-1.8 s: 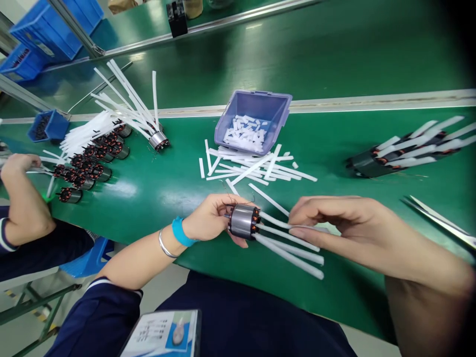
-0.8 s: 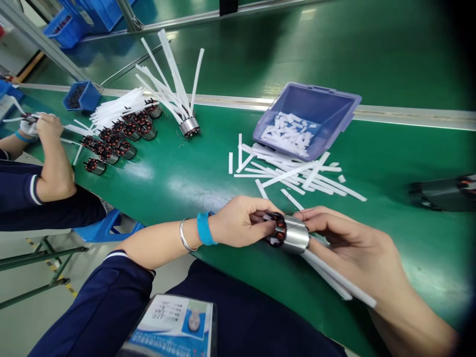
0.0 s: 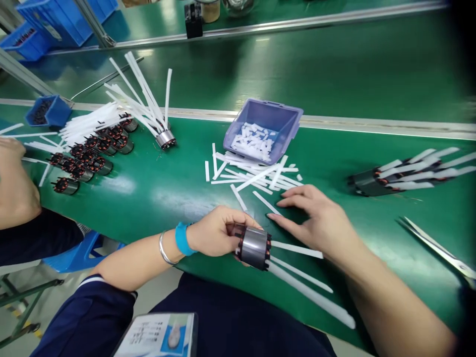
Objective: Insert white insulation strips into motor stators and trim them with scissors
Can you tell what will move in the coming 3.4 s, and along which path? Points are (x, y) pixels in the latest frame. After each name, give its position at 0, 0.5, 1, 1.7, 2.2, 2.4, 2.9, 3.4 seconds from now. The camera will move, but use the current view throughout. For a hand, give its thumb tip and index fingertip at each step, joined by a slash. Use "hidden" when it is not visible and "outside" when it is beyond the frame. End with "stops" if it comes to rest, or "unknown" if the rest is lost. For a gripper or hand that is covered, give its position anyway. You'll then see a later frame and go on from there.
steel motor stator with copper windings: (254, 248) (248, 237) (273, 229) (278, 241) (233, 220) (224, 212) (239, 219) (258, 224)
white insulation strip: (268, 204) (296, 242) hidden hidden hidden hidden hidden hidden
white insulation strip: hidden hidden hidden hidden hidden (255, 172) (291, 232) hidden
left hand: (264, 259)/(262, 240) (268, 239)/(266, 221) (263, 235)/(272, 212) (256, 237)/(257, 231) (241, 214)/(242, 206) (240, 216)/(234, 163) (244, 225)/(261, 208) (255, 229)/(261, 213)
right hand: (270, 211)/(278, 209) (303, 247)/(309, 256) (273, 237)/(283, 231) (263, 243)/(280, 251) (257, 192)/(249, 189) (254, 181)/(250, 183) (285, 228)/(277, 234) (269, 226)/(272, 221)

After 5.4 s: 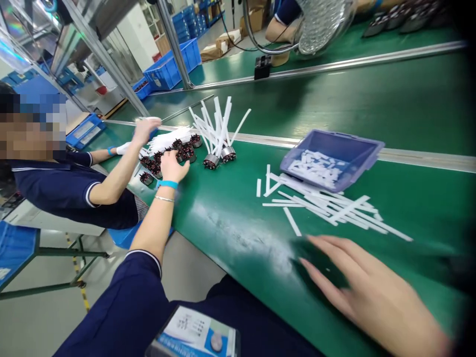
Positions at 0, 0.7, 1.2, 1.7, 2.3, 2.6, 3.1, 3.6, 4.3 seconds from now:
steel motor stator with copper windings: hidden (230, 190) (336, 244) (324, 252) (315, 262) (308, 252) (326, 251) (324, 256) (311, 249)
white insulation strip: (292, 221) (306, 229) hidden hidden (344, 268) (343, 268) hidden hidden (338, 269)
white insulation strip: hidden hidden hidden hidden hidden (357, 201) (382, 262) (352, 258) (360, 270)
left hand: (188, 162)/(180, 152) (228, 184)/(229, 188) (341, 252)/(337, 230) (313, 249)/(321, 242) (301, 261)/(318, 251) (321, 261)/(323, 248) (319, 253)/(337, 242) (316, 251)/(318, 248) (327, 258)/(317, 245)
right hand: (298, 253)/(296, 235) (318, 242)/(318, 247) (338, 247)/(353, 255) (324, 249)/(331, 256) (344, 235)/(338, 232) (352, 214)/(342, 215) (348, 251)/(346, 257) (329, 252)/(328, 252) (318, 213)/(316, 209)

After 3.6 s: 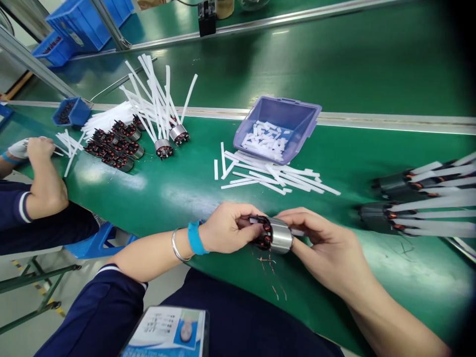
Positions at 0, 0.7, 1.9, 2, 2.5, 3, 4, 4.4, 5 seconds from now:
steel motor stator with copper windings: (275, 235) (263, 235) (280, 233) (279, 233) (274, 240) (286, 247) (259, 224) (259, 219) (277, 232)
white insulation strip: (297, 232) (304, 249) hidden hidden hidden hidden hidden hidden hidden
white insulation strip: hidden (269, 184) (320, 241) (311, 241) hidden hidden hidden hidden hidden
white insulation strip: hidden hidden hidden hidden hidden hidden (314, 201) (312, 222) hidden
white insulation strip: hidden hidden hidden hidden hidden hidden hidden (352, 232) (292, 205)
left hand: (268, 232)/(270, 227) (276, 247)/(269, 226) (271, 240)/(286, 219) (269, 236)/(281, 218) (266, 240)/(282, 227) (268, 244)/(284, 234) (268, 234)/(269, 213) (269, 226)/(269, 211) (264, 238)/(281, 218)
right hand: (279, 231)/(278, 229) (268, 191)/(267, 187) (298, 234)/(298, 242) (292, 233)/(290, 238) (281, 235)/(290, 246) (290, 241)/(305, 256) (298, 198)/(300, 202) (322, 232)/(322, 233) (291, 229)/(297, 243)

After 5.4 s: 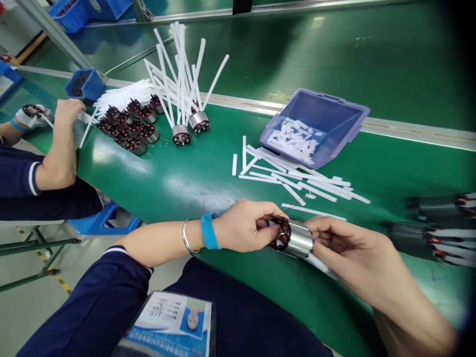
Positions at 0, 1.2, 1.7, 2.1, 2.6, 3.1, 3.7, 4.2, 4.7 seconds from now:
steel motor stator with copper windings: (296, 238) (301, 231) (294, 226) (304, 228) (294, 233) (278, 218) (285, 220) (315, 233) (297, 234)
white insulation strip: (313, 212) (305, 208) (315, 237) (332, 236) hidden hidden hidden hidden hidden
white insulation strip: hidden hidden hidden hidden hidden hidden (328, 233) (350, 250) (336, 245)
left hand: (277, 234)/(288, 227) (292, 230)/(300, 219) (291, 232)/(302, 207) (297, 231)/(302, 210) (279, 231)/(280, 223) (273, 219)/(281, 211) (293, 226)/(282, 214) (292, 236)/(304, 218) (289, 229)/(278, 224)
right hand: (295, 241)/(300, 233) (304, 210)/(300, 209) (334, 245)/(335, 251) (315, 231)/(317, 230) (291, 233)/(298, 238) (304, 214)/(306, 208) (344, 244)/(342, 246) (308, 234)/(322, 246) (288, 238)/(298, 235)

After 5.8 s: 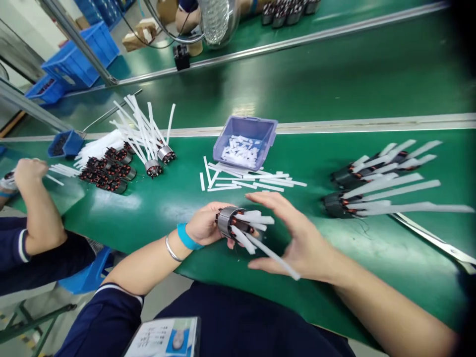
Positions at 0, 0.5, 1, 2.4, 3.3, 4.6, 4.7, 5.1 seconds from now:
steel motor stator with copper windings: (229, 222) (323, 216) (328, 212) stops
left hand: (236, 218)/(247, 222) (251, 223)/(253, 210) (134, 185)/(126, 177) (246, 234)/(255, 216) (241, 238)/(254, 228) (244, 238)/(253, 226) (243, 237)/(253, 227) (237, 238)/(255, 230)
right hand: (248, 252)/(246, 203) (316, 227)/(323, 216) (261, 239)/(256, 222) (252, 230)/(261, 228) (249, 234)/(266, 241) (252, 232)/(254, 233) (252, 233)/(254, 234) (252, 234)/(259, 236)

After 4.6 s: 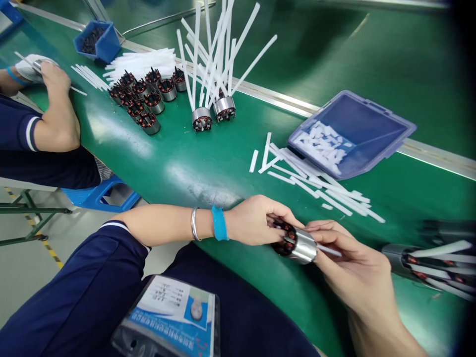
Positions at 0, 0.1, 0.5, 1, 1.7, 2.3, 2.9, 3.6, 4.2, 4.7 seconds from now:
steel motor stator with copper windings: (298, 244) (300, 244) (308, 248) (302, 244) (290, 218) (299, 227) (299, 232) (303, 237) (288, 223) (301, 226)
white insulation strip: hidden hidden hidden hidden (344, 245) (323, 236) hidden hidden (326, 262) (335, 260)
white insulation strip: hidden hidden hidden hidden (300, 189) (300, 189) (300, 189) (300, 189) (328, 195) (327, 240)
left hand: (285, 239)/(307, 233) (286, 238)/(308, 234) (278, 236)/(311, 240) (288, 241)/(316, 229) (302, 227)/(301, 202) (286, 229)/(302, 219) (286, 229)/(296, 223) (282, 237)/(300, 227) (299, 236)/(305, 193) (296, 229)/(312, 218)
right hand: (301, 239)/(304, 241) (301, 239)/(303, 242) (302, 241)/(307, 246) (334, 222)/(329, 224) (341, 241)/(338, 245) (305, 230)/(310, 227) (306, 231)/(308, 239) (310, 235)/(326, 250) (338, 210)/(331, 216) (341, 244)/(339, 252)

